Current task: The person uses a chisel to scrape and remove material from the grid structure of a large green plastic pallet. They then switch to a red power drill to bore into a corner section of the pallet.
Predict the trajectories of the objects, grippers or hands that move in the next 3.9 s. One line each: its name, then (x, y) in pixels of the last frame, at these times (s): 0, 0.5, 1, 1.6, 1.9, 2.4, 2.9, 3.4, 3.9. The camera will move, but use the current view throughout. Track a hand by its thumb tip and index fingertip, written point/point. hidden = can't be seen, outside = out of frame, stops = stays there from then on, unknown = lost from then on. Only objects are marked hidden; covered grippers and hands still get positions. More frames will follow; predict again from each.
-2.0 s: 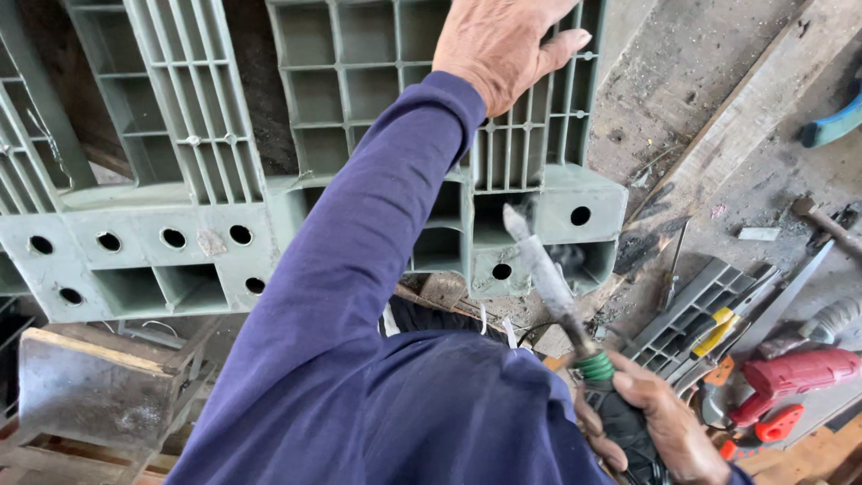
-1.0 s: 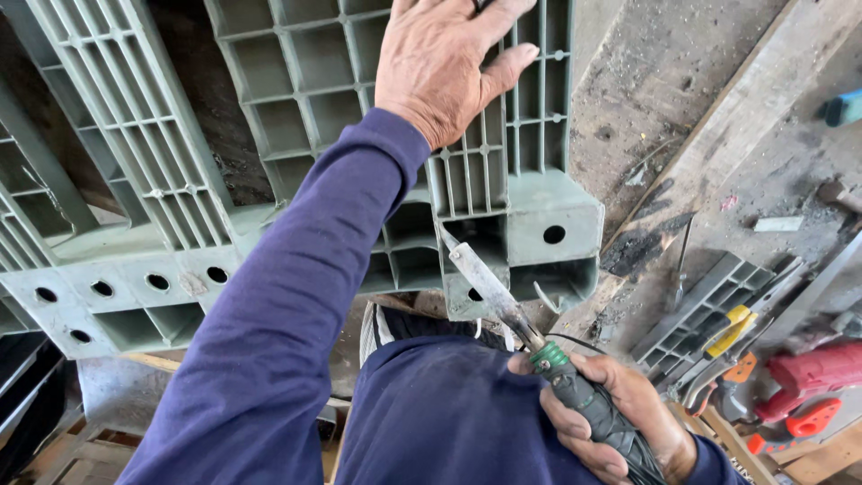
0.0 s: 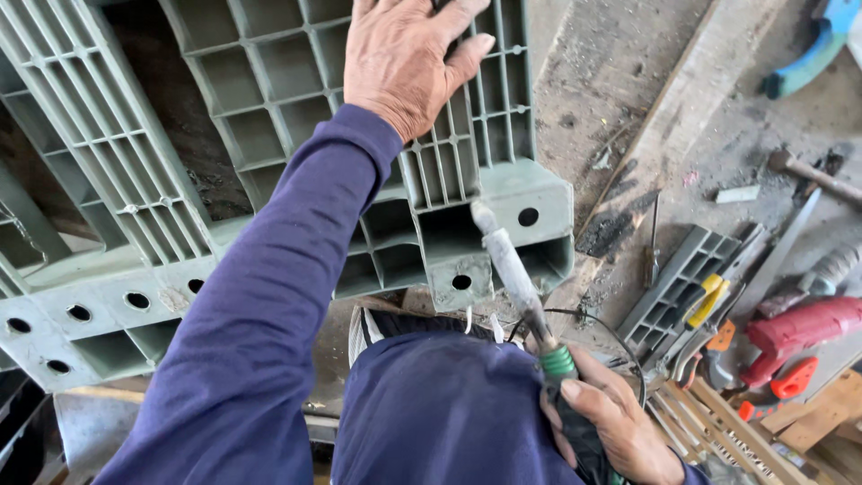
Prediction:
soldering iron with green handle: (543, 337) (524, 328) (560, 306) (626, 326) (651, 342) (627, 320) (454, 334) (280, 302) (274, 310)
right hand: (568, 380)/(534, 354) (540, 369)/(515, 341) (545, 357)/(537, 306) (598, 364)/(602, 318) (625, 382)/(625, 339) (589, 355)/(593, 331) (438, 371)/(438, 347) (268, 337)/(276, 311) (259, 340)/(270, 318)

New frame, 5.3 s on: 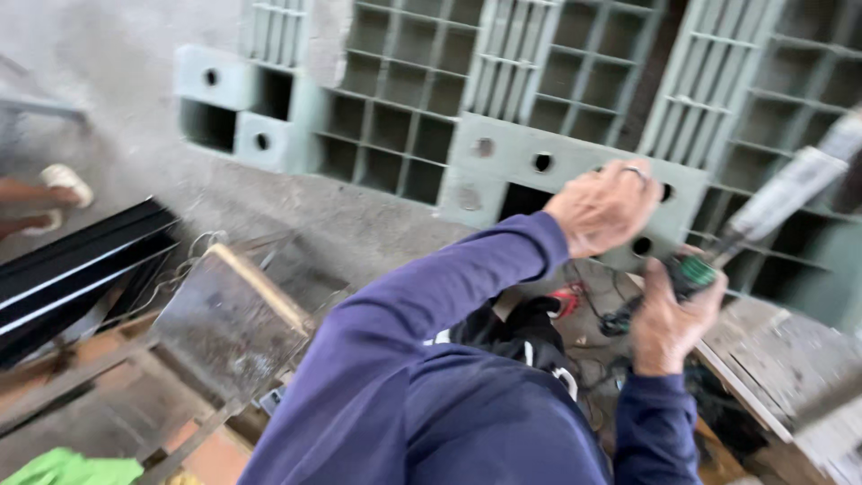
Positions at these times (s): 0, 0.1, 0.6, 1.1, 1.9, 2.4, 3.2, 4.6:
soldering iron with green handle: (725, 251) (720, 252) (722, 252) (709, 256) (749, 157) (698, 137) (574, 176) (620, 267)
large green plastic pallet: (552, 121) (552, 121) (552, 121) (552, 121) (552, 121) (569, 74) (559, 58) (522, 102)
left hand: (643, 204)/(649, 183) (644, 191)/(645, 172) (584, 321)/(585, 314) (491, 306)/(485, 308) (545, 83)/(472, 39) (504, 42)/(485, 80) (436, 6)/(412, 31) (416, 95)/(384, 130)
right hand: (652, 260)/(682, 256) (652, 259)/(682, 258) (652, 265)/(681, 261) (645, 270)/(673, 262) (692, 195)/(708, 179) (656, 169)/(683, 158) (526, 188)/(543, 188) (563, 303)/(581, 295)

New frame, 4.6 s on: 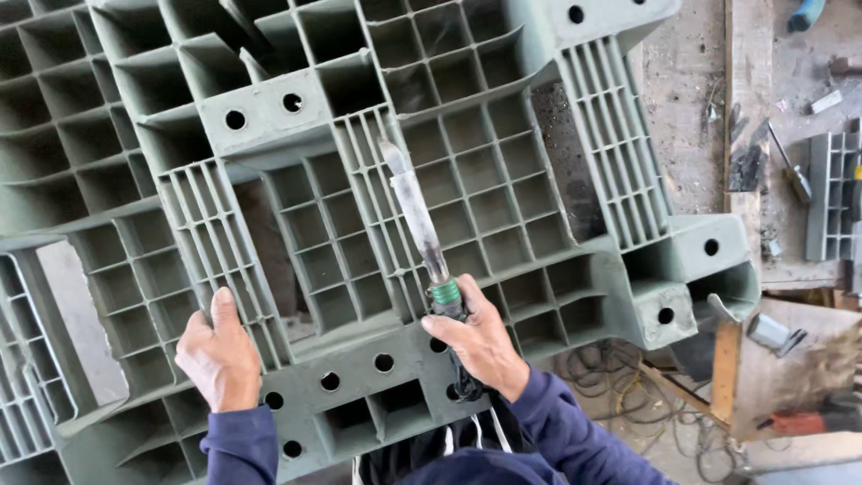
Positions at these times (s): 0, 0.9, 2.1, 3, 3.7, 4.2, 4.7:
soldering iron with green handle: (436, 269) (461, 360) (755, 328) (797, 236) outside (689, 139) (641, 109)
large green plastic pallet: (323, 202) (361, 221) (364, 246) (390, 269) (397, 283) (459, 273) (491, 232)
left hand: (222, 297)/(227, 333) (264, 346)/(265, 359) (597, 203)/(594, 215) (594, 168)/(613, 171) (573, 205)/(568, 219) (595, 394)/(554, 402) (587, 377)/(598, 355)
right hand: (428, 324)/(436, 306) (444, 403)/(449, 379) (750, 371)/(755, 341) (816, 282)/(806, 247) outside (699, 176)/(712, 161) (656, 137)/(647, 125)

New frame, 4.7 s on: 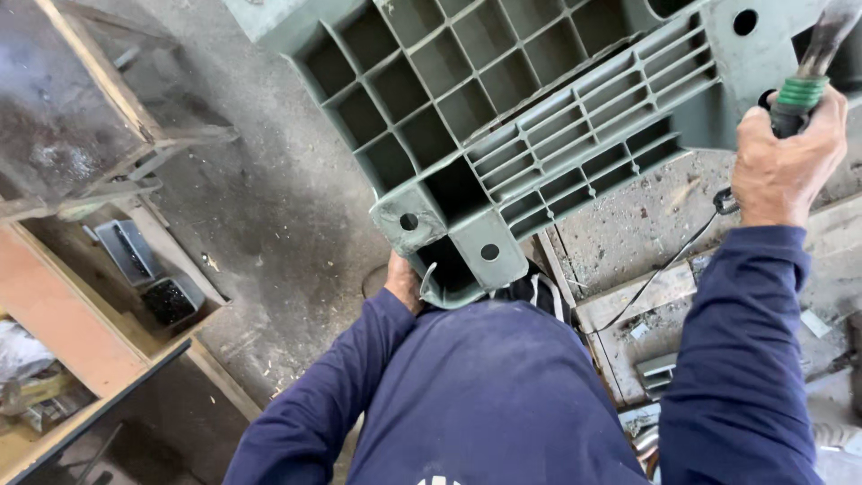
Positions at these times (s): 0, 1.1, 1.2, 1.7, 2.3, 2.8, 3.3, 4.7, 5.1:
soldering iron with green handle: (812, 67) (683, 84) (675, 76) (651, 88) (643, 251) (617, 274) (622, 267) (650, 280) (639, 258)
large green plastic pallet: (519, 101) (456, 11) (468, 7) (519, 56) (529, 56) (517, 34) (512, 36) (501, 41) (505, 40)
left hand: (413, 212)/(442, 218) (307, 55)/(300, 32) (533, 29)/(526, 2) outside/(560, 20) (542, 84)/(518, 98) (545, 101)/(516, 128) (548, 96)/(525, 129) (547, 117)/(519, 138) (548, 111)/(519, 131)
right hand: (765, 122)/(785, 95) (639, 127)/(673, 108) (642, 118)/(680, 92) (628, 135)/(661, 111) (612, 291)/(632, 276) (629, 318)/(637, 295) (645, 297)/(639, 286) (664, 309)/(685, 297) (654, 286)/(670, 276)

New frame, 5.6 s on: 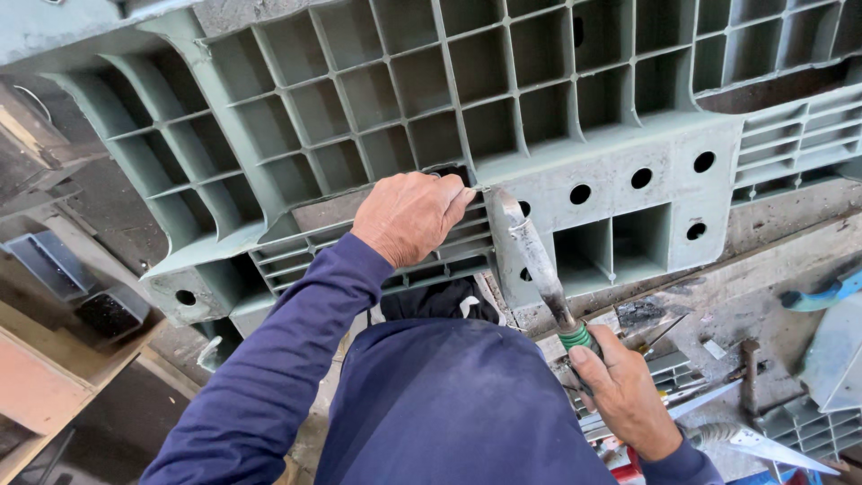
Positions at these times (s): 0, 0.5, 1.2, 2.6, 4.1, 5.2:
soldering iron with green handle: (563, 318) (565, 320) (577, 317) (565, 316) (568, 309) (542, 320)
right hand: (574, 348)/(572, 351) (578, 354)/(585, 341) (585, 352)/(615, 336) (574, 350)/(588, 340) (576, 344)/(601, 333) (544, 350)/(565, 349)

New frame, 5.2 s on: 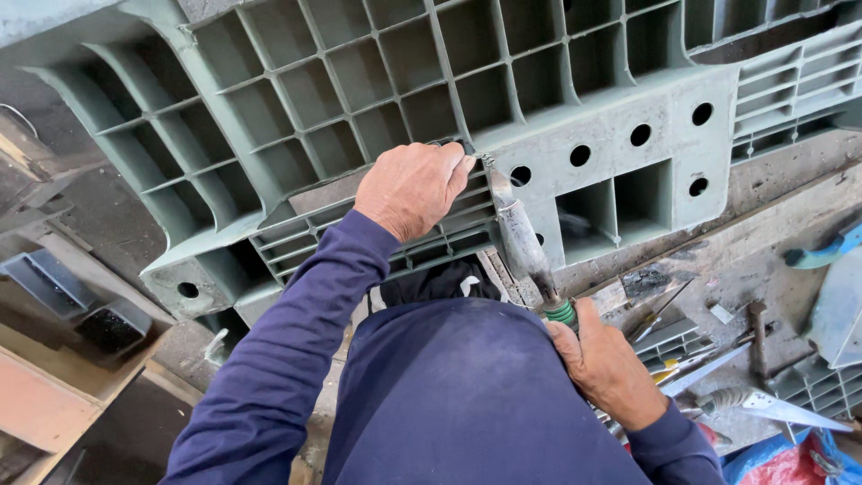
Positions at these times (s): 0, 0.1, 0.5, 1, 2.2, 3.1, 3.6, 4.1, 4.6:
soldering iron with green handle: (548, 292) (546, 293) (542, 295) (538, 294) (552, 292) (533, 288) (500, 289) (494, 292) (507, 287)
large green plastic pallet: (424, 105) (426, 103) (429, 103) (428, 104) (423, 103) (413, 89) (394, 74) (375, 85) (372, 89)
left hand: (471, 162)/(447, 174) (471, 164)/(449, 175) (473, 189)/(444, 180) (476, 187)/(449, 181) (470, 145)/(446, 153) (457, 112)/(439, 134) (456, 118)/(435, 137) stops
right hand: (552, 321)/(572, 321) (549, 322)/(571, 322) (545, 324)/(571, 320) (539, 326)/(567, 322) (560, 325)/(565, 324) (543, 322)/(558, 318) (498, 330)/(526, 324) (486, 331)/(515, 330) (503, 325)/(528, 324)

